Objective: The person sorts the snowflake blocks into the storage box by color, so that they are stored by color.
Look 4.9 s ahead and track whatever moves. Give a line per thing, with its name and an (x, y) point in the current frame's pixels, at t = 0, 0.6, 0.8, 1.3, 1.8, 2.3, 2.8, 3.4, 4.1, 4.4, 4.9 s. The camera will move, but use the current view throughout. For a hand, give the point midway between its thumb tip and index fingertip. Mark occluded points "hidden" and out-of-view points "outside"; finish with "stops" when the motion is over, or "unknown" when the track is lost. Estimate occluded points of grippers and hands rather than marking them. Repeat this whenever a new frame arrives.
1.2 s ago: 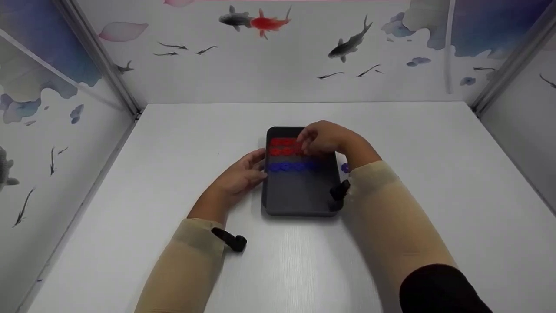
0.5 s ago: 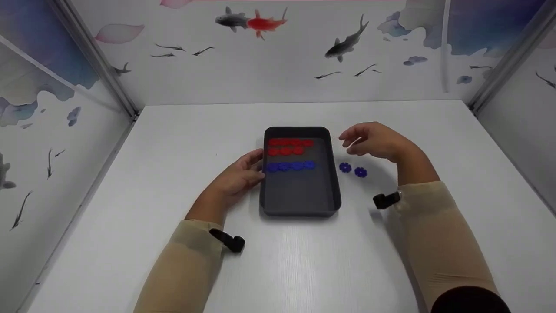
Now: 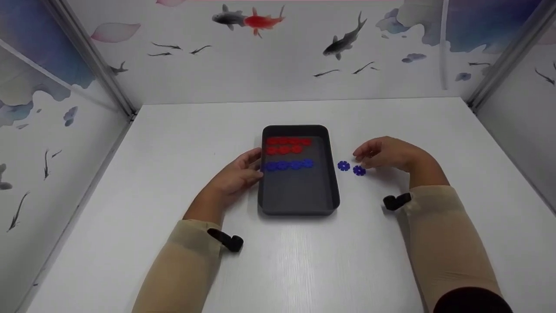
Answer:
blue snowflake block: (359, 170) (358, 171) (359, 171) (360, 165) (352, 158) (312, 157) (273, 148) (272, 174) (271, 179) stops
right hand: (361, 162) (364, 172) (365, 173) (365, 163) (356, 155) (317, 155) (278, 147) (277, 167) (276, 158) (283, 143) (334, 141)

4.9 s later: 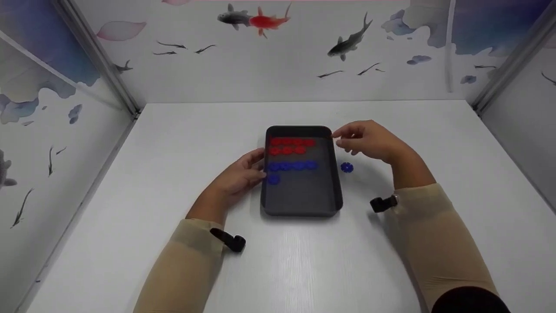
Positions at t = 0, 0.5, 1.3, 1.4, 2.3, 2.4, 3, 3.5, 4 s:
blue snowflake block: (347, 167) (347, 167) (346, 167) (347, 167) (346, 154) (341, 151) (287, 151) (285, 173) (287, 175)
right hand: (337, 142) (348, 155) (351, 168) (351, 169) (349, 151) (345, 148) (291, 148) (288, 166) (291, 168)

